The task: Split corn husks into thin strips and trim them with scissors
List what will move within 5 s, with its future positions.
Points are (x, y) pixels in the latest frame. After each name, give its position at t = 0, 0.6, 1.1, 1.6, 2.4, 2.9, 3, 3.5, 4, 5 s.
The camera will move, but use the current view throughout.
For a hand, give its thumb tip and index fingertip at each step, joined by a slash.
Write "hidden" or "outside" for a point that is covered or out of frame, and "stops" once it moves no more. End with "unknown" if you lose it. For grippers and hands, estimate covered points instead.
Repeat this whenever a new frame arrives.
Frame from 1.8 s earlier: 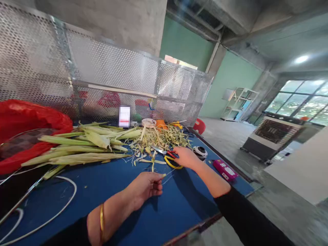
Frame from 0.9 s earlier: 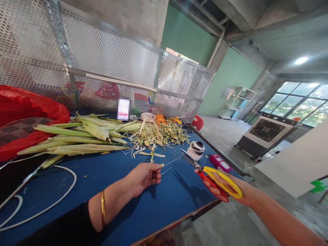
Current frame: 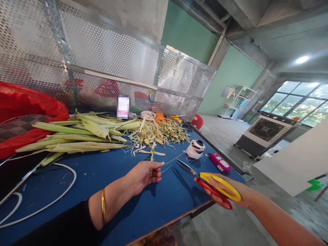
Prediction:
scissors with red and yellow handles: (209, 183) (198, 175) (178, 164) stops
cross-shaped corn husk figure: (152, 152) (152, 152) (152, 152) (152, 152) (152, 152) (148, 154) (150, 154) (137, 159) (139, 159) (135, 155)
small folded corn husk piece: (162, 163) (163, 165) (148, 163) (139, 162) (147, 158) (149, 157) hidden hidden hidden hidden
piece of thin white string: (167, 168) (166, 169) (148, 177) (139, 175) (142, 175) (121, 162) (109, 159) stops
left hand: (163, 165)/(161, 169) (163, 166)/(161, 169) (150, 163)/(145, 167) (140, 161)/(138, 166) (141, 161)/(140, 163) (119, 161)/(124, 155) (121, 160)/(126, 154) (147, 161)/(145, 157) (145, 156)/(144, 162) (138, 157)/(140, 160)
right hand: (207, 177)/(197, 179) (190, 167)/(190, 174) (179, 164)/(178, 161) (137, 163)/(135, 163) (150, 155)/(150, 158) (151, 156)/(152, 157) (150, 154)/(151, 155) (148, 157)/(149, 157) (150, 155)/(151, 155) (140, 178)/(131, 180)

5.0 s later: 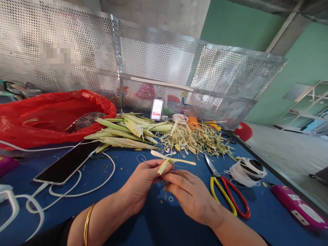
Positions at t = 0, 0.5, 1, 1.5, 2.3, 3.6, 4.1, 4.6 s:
cross-shaped corn husk figure: (168, 161) (165, 160) (165, 161) (171, 167) (170, 167) stops
small folded corn husk piece: hidden hidden (187, 177) (177, 170) hidden hidden hidden hidden
left hand: (172, 165)/(172, 168) (172, 163)/(171, 158) (170, 164)/(170, 160) (176, 171)/(175, 167) (161, 161)/(161, 162) (169, 166)/(171, 167) (170, 168)/(174, 169) (173, 169)/(175, 170)

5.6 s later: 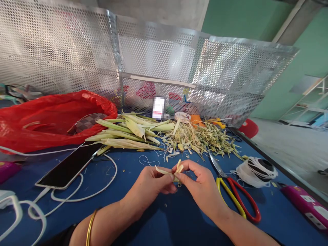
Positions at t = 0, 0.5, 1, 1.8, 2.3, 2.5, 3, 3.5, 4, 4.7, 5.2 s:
left hand: (177, 176)/(180, 181) (180, 175)/(181, 172) (179, 174)/(177, 175) (176, 172)/(174, 174) (174, 172)/(173, 174) (172, 168)/(172, 170) (174, 175)/(175, 177) (178, 179)/(175, 179) (176, 178)/(175, 179) (176, 180)/(175, 180) (174, 180)/(177, 184)
right hand: (177, 172)/(179, 178) (178, 169)/(180, 173) (176, 169)/(179, 171) (178, 168)/(183, 170) (179, 169)/(178, 159) (184, 169)/(177, 156) (185, 173)/(176, 177) (177, 177)/(178, 183) (180, 174)/(176, 180) (175, 178)/(178, 183) (177, 174)/(180, 184)

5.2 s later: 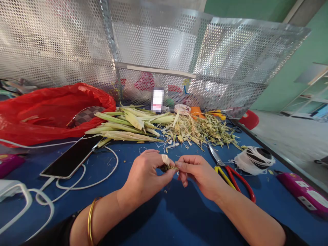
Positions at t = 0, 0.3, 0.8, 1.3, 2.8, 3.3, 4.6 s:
cross-shaped corn husk figure: (170, 165) (140, 143) (125, 141) (134, 144) (168, 161) (162, 158) (166, 157)
piece of thin white string: (143, 148) (143, 148) (144, 154) (147, 152) (180, 180) (172, 160) (168, 159)
left hand: (173, 168)/(176, 172) (150, 143)/(148, 143) (130, 135)/(129, 136) (136, 138)/(139, 140) (170, 159)/(171, 160) (164, 155)/(163, 156) (168, 154)/(167, 154)
right hand: (175, 163)/(178, 173) (181, 151)/(178, 155) (148, 152)/(152, 155) (157, 145)/(158, 150) (169, 154)/(175, 161) (175, 160)/(178, 162) (167, 159)/(173, 167)

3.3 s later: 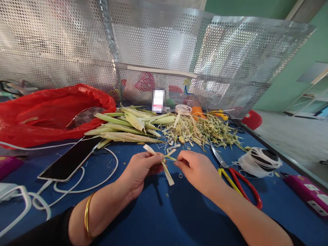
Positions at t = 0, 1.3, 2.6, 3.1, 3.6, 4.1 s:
cross-shaped corn husk figure: (163, 160) (167, 159) (172, 172) (161, 157) (164, 159) (168, 170)
piece of thin white string: (173, 162) (170, 161) hidden hidden hidden (171, 171)
left hand: (165, 156)/(164, 157) (169, 156)/(168, 155) (175, 174)/(177, 173) (166, 154)/(163, 153) (169, 161)/(167, 160) (175, 170)/(172, 165)
right hand: (177, 161)/(179, 164) (168, 161)/(175, 170) (173, 160)/(176, 169) (172, 167)/(171, 174) (171, 180)/(172, 190) (182, 156)/(181, 167)

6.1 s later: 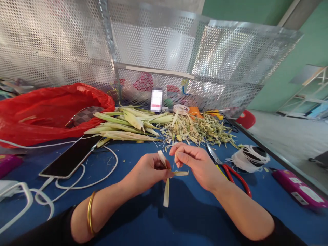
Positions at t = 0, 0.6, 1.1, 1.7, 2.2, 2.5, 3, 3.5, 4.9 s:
cross-shaped corn husk figure: (169, 174) (168, 164) (157, 153) (160, 160) (168, 174) (171, 181) (161, 156) (161, 158) (164, 191)
piece of thin white string: (173, 165) hidden hidden hidden (174, 163) (172, 165) hidden hidden (164, 184)
left hand: (175, 175)/(172, 171) (173, 163)/(172, 164) (162, 150)/(160, 149) (166, 159)/(166, 160) (175, 175)/(171, 171) (176, 184)/(171, 178) (165, 155)/(164, 155) (165, 157)/(165, 158) (155, 192)/(160, 186)
right hand: (176, 154)/(178, 167) (173, 154)/(174, 160) (171, 165)/(171, 176) (172, 162)/(172, 174) (177, 156)/(176, 165) (174, 152)/(173, 158) (177, 170)/(174, 175) (168, 168)/(170, 180) (171, 172)/(170, 181)

